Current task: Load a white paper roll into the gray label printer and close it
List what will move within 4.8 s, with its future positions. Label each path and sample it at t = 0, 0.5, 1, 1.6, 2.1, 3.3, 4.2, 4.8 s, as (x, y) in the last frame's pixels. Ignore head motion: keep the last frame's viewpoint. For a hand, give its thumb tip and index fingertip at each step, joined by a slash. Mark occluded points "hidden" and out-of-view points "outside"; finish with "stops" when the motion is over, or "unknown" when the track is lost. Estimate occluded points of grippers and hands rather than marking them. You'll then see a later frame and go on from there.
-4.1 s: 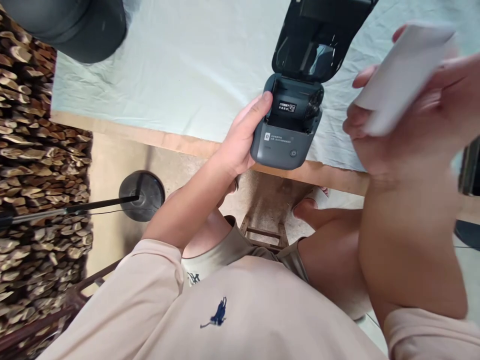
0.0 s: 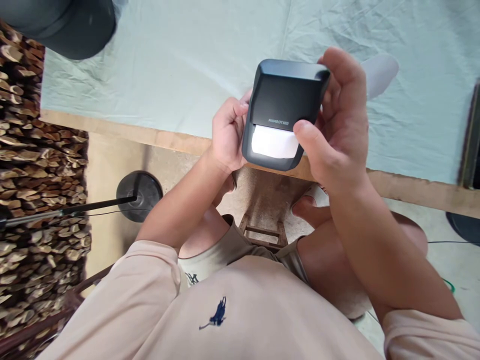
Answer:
gray label printer: (281, 117) (282, 121) (290, 123) (286, 121) (287, 118) (286, 118) (287, 118) (287, 122)
white paper roll with narrow core: (373, 78) (373, 78) (373, 78) (373, 78) (373, 78) (390, 65) (406, 63) (305, 97)
white paper roll with wide black core: (275, 141) (272, 144) (290, 122) (394, 58) (425, 74) (437, 78) stops
left hand: (253, 108)/(257, 105) (253, 102)/(253, 113) (265, 102)/(290, 100) (271, 96)/(297, 88) (266, 94)/(294, 99) (256, 95)/(288, 96) (268, 95)/(295, 90) (276, 97)/(299, 76)

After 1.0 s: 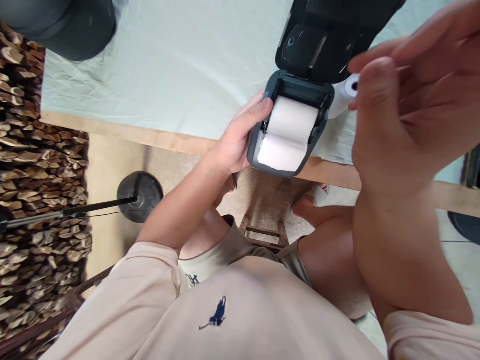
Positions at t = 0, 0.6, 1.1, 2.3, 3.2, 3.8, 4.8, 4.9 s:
gray label printer: (291, 123) (288, 121) (288, 118) (287, 118) (288, 118) (288, 121) (287, 113) (289, 114)
white paper roll with narrow core: (345, 94) (345, 94) (345, 94) (394, 62) hidden (307, 96) (290, 108) (292, 112)
white paper roll with wide black core: (293, 122) (400, 55) (428, 72) (443, 75) stops
left hand: (266, 102)/(292, 99) (273, 96)/(299, 87) (267, 94)/(295, 98) (257, 95)/(289, 96) (269, 94)/(296, 89) (278, 96)/(300, 75) (277, 102)/(284, 69) (285, 120)/(285, 70)
right hand: (352, 81)/(348, 80) (395, 83)/(401, 17) (394, 100)/(445, 49) (387, 82)/(387, 59) (337, 102)/outside (289, 120)/(288, 83) (288, 128)/(288, 134) (317, 114)/(308, 110)

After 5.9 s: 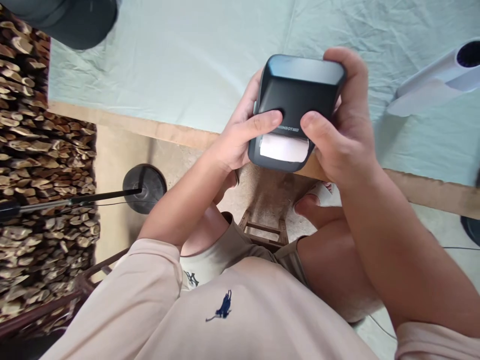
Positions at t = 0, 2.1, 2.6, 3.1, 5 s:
white paper roll with narrow core: (284, 146) (279, 119) (300, 99) (300, 110) (364, 94)
left hand: (275, 108)/(286, 59) (246, 59)/(287, 80) (253, 86)/(283, 90) (270, 86)/(286, 89) (268, 69)/(311, 75)
right hand: (302, 122)/(324, 60) (300, 96)/outside unknown

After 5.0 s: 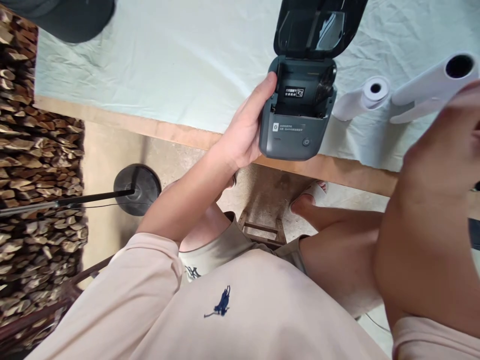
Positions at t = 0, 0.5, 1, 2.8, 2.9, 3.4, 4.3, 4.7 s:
gray label printer: (299, 108) (300, 107) (299, 112) (297, 117) (292, 118) (298, 115) (300, 120) (297, 128)
white paper roll with wide black core: (435, 82) hidden hidden (279, 157) (266, 166) (286, 147) (299, 122) (305, 129)
left hand: (275, 71)/(316, 79) (276, 71)/(319, 73) (283, 79)/(307, 61) (285, 108)/(301, 74) (284, 98)/(305, 77) (263, 93)/(290, 77) (282, 89)/(314, 93) (292, 102)/(313, 99)

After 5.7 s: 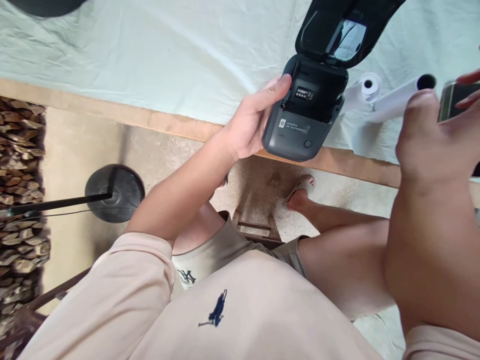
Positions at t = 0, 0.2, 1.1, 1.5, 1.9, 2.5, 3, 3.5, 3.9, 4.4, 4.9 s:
white paper roll with narrow core: (361, 91) (358, 89) (403, 39) (329, 88) (317, 101) (309, 121) (299, 131) (302, 121) (321, 100) (315, 114) (404, 86)
left hand: (291, 78)/(315, 85) (290, 78)/(311, 88) (294, 78)/(312, 83) (301, 81)/(319, 77) (302, 79)/(311, 81) (295, 126)/(308, 65) (293, 94)/(310, 66) (278, 90)/(291, 83) (283, 72)/(321, 62) (305, 85)/(327, 73) (288, 69)/(323, 79)
right hand: (397, 108)/(461, 36) (339, 112)/(357, 67) (363, 87)/outside (311, 111)/(330, 90) (320, 103)/(325, 97) (379, 74)/(416, 19) (316, 103)/(339, 61) unknown

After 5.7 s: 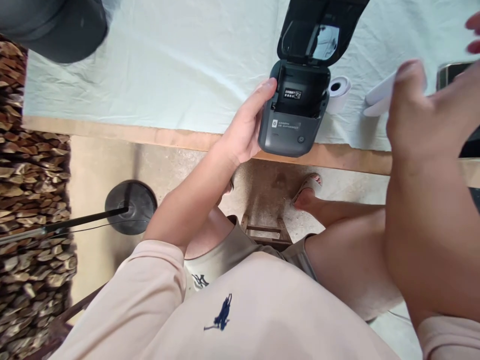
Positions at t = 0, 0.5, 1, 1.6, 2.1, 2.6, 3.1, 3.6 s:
white paper roll with wide black core: (386, 92) (404, 62) (463, 30) (312, 94) (299, 110) (280, 134) (286, 126) (286, 130)
left hand: (275, 81)/(302, 80) (280, 81)/(298, 85) (280, 77)/(303, 67) (288, 97)/(292, 57) (294, 114)/(282, 51) (279, 84)/(299, 69) (270, 74)/(302, 76) (275, 75)/(290, 88)
right hand: (387, 82)/(436, 33) (391, 64)/(413, 40) (475, 24)/outside (311, 104)/(305, 93) (350, 75)/(347, 48) (325, 98)/(351, 40) (309, 103)/(337, 41) (303, 128)/(335, 50)

